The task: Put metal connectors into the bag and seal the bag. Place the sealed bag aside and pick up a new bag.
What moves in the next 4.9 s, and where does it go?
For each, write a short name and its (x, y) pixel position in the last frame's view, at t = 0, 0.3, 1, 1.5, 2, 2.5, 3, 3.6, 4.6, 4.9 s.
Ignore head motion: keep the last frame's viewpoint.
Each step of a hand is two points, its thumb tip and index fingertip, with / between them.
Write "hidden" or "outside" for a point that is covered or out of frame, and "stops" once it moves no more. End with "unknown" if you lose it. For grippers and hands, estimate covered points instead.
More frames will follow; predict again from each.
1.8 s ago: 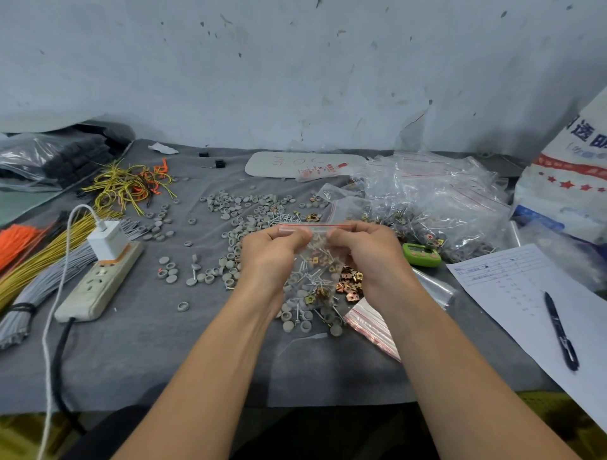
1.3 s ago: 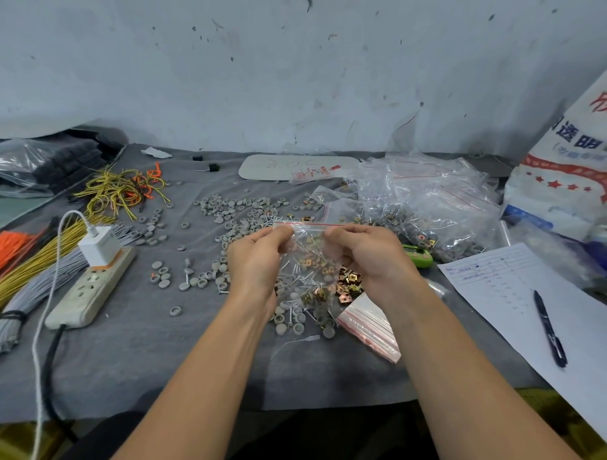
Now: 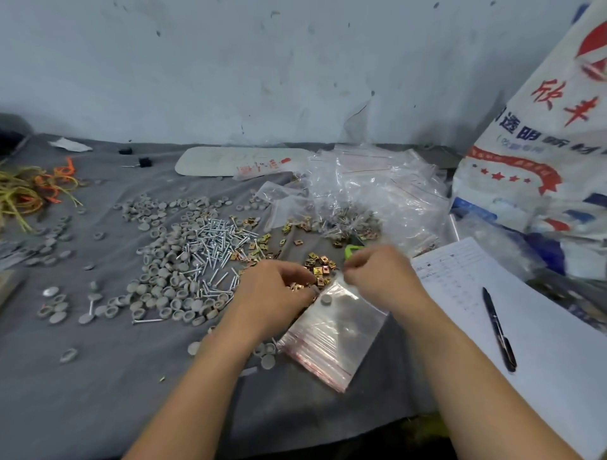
green digital timer: (354, 252) (354, 252) (351, 240) (374, 251) stops
clear zip bag with red strip: (335, 332) (335, 332) (335, 332) (335, 332) (335, 332) (324, 342) (314, 339) (318, 344) (258, 256) (243, 266)
left hand: (312, 289)/(317, 282) (349, 355)/(351, 317) (323, 357)/(325, 314) (328, 362)/(328, 312) (321, 326)/(325, 312) (320, 330)/(329, 325) (304, 311)/(307, 312) (315, 308)/(313, 313) (240, 258)/(239, 219) (235, 260)/(238, 274)
right hand: (346, 277)/(337, 273) (348, 309)/(328, 298) (354, 256)/(356, 227) (367, 282)/(372, 235) (321, 314)/(303, 298) (330, 321)/(305, 305) (315, 350)/(317, 337) (316, 344)/(317, 328) (280, 275)/(268, 273) (250, 277)/(253, 285)

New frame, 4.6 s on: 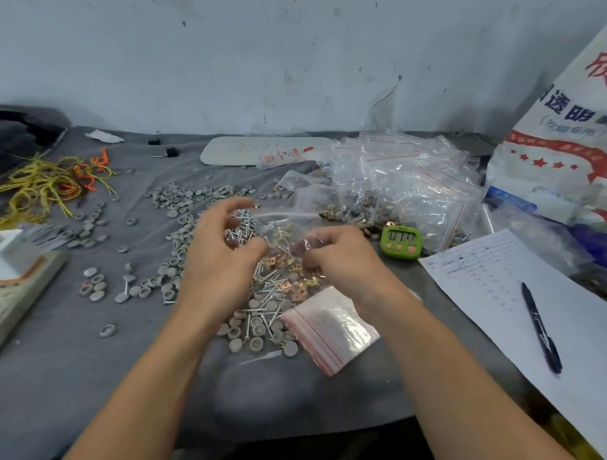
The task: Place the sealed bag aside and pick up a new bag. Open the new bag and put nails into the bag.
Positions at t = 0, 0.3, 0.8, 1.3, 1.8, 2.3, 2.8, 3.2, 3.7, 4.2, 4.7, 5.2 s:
clear zip bag with red strip: (283, 242) (268, 251) (240, 249) (212, 230) (224, 272) (246, 234) (237, 225) (211, 213) (195, 221) (192, 239) (174, 223) (182, 243)
left hand: (265, 243)/(264, 205) (260, 245)/(263, 259) (221, 259)/(222, 262) (232, 266)/(239, 263) (238, 257)/(249, 269) (209, 210)/(198, 215) (226, 229)/(229, 226) (232, 246)/(243, 218) (250, 286)/(261, 202) (222, 261)/(235, 234) (180, 244)/(166, 190) (189, 256)/(178, 225)
right hand: (304, 262)/(292, 259) (274, 263)/(277, 271) (255, 236)/(267, 219) (230, 229)/(217, 268) (230, 230)/(230, 267) (261, 232)/(280, 244) (235, 251)/(216, 245) (226, 239)/(224, 238) (239, 244)/(226, 246) (222, 260)/(207, 255) (208, 273)/(224, 244) (230, 266)/(223, 267)

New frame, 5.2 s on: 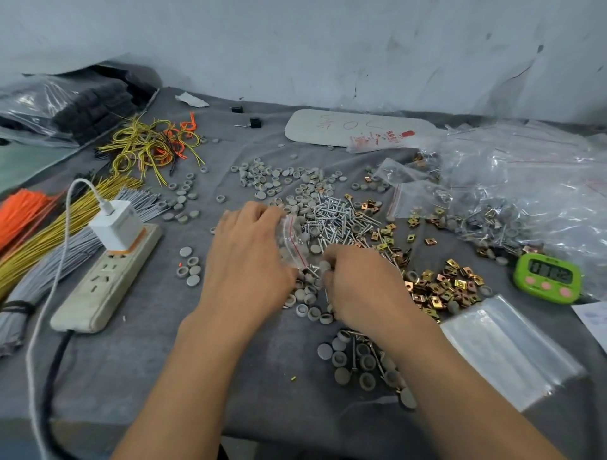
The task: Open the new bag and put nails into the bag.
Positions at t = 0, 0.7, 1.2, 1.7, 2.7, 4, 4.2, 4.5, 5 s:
clear zip bag with red strip: (290, 243) (301, 254) (308, 248) (271, 210) (317, 256) (308, 259) (308, 257) (305, 246) (293, 240)
left hand: (293, 257)/(284, 220) (304, 252)/(301, 238) (320, 265)/(327, 235) (298, 228)/(272, 193) (325, 272)/(332, 233) (314, 274)/(318, 240) (318, 276)/(322, 235) (314, 257)/(311, 229) (298, 248)/(298, 223)
right hand: (333, 273)/(325, 274) (331, 263)/(324, 273) (312, 240)/(310, 265) (311, 290)/(297, 276) (312, 246)/(302, 256) (313, 254)/(309, 236) (312, 250)/(305, 222) (336, 255)/(326, 249) (341, 286)/(328, 280)

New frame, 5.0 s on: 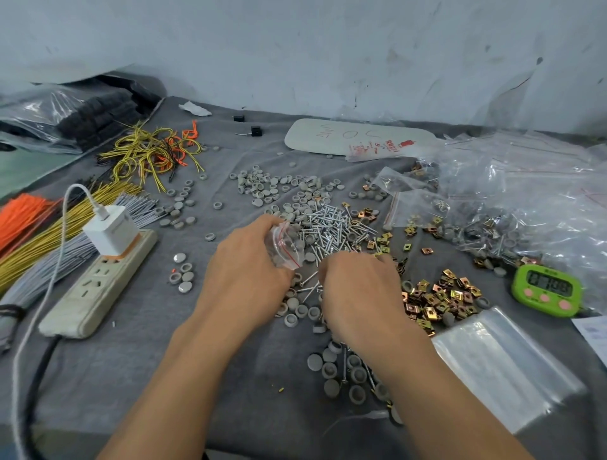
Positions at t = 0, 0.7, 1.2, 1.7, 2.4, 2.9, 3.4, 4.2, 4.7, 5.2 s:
clear zip bag with red strip: (285, 247) (296, 253) (266, 239) (285, 242) (253, 220) (296, 257) (253, 224) (284, 248) (298, 256) (278, 234)
left hand: (290, 255)/(290, 230) (313, 272)/(309, 233) (295, 234)/(279, 201) (298, 255)/(294, 225) (277, 238)/(251, 200) (312, 267)/(301, 235) (269, 235)/(248, 202) (287, 267)/(284, 227) (311, 266)/(301, 238) (293, 246)/(281, 218)
right hand: (333, 294)/(319, 288) (305, 240)/(296, 226) (302, 302)/(306, 292) (316, 229)/(319, 218) (303, 294)/(306, 294) (297, 246)/(294, 237) (324, 292)/(308, 298) (343, 271)/(332, 267) (310, 225)/(324, 186) (327, 266)/(319, 249)

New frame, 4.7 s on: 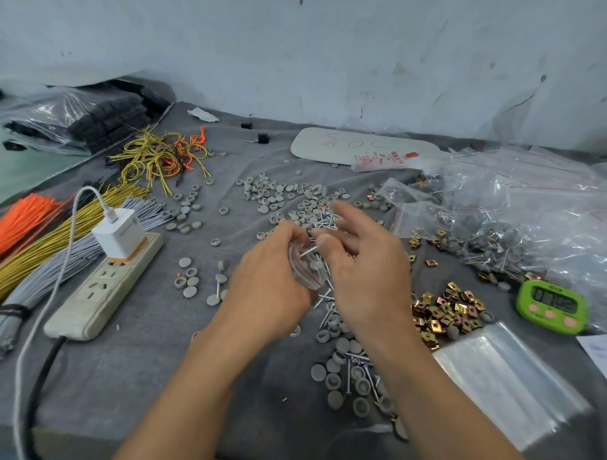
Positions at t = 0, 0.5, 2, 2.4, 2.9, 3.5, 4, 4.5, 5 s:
clear zip bag with red strip: (304, 265) (285, 242) (287, 246) (301, 256) (302, 251) (305, 252) stops
left hand: (317, 275)/(308, 247) (300, 255)/(289, 226) (301, 263)/(290, 213) (303, 277)/(302, 223) (318, 268)/(306, 225) (313, 269)/(302, 223) (313, 271)/(305, 227) stops
right hand: (318, 234)/(332, 196) (332, 276)/(325, 258) (329, 294)/(329, 291) (334, 233)/(331, 240) (301, 256)/(299, 254) (343, 289)/(328, 282) (328, 288)/(343, 288) (324, 295)/(323, 282) (344, 243)/(334, 245)

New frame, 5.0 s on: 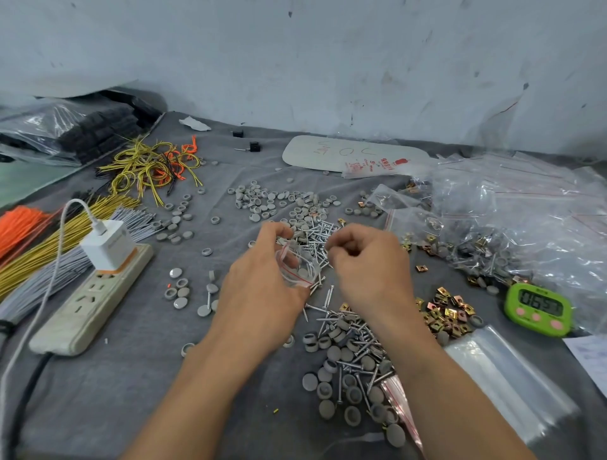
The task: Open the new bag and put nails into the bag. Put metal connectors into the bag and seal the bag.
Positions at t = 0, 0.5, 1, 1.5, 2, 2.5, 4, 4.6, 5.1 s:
clear zip bag with red strip: (298, 265) (301, 265) (292, 262) (293, 265) (289, 260) (293, 264) (340, 259) (315, 265) (341, 266)
left hand: (303, 282)/(295, 236) (314, 286)/(304, 236) (298, 284)/(294, 232) (310, 281)/(295, 226) (298, 281)/(285, 223) (301, 285)/(289, 223) (329, 312)/(345, 271) (276, 265)/(277, 272) (356, 288)/(343, 251)
right hand: (334, 251)/(323, 253) (321, 253)/(320, 245) (320, 290)/(334, 296) (294, 257)/(287, 250) (318, 281)/(334, 292) (316, 236)/(314, 244) (379, 223)/(360, 227) (349, 251)/(347, 265) (385, 246)/(370, 249)

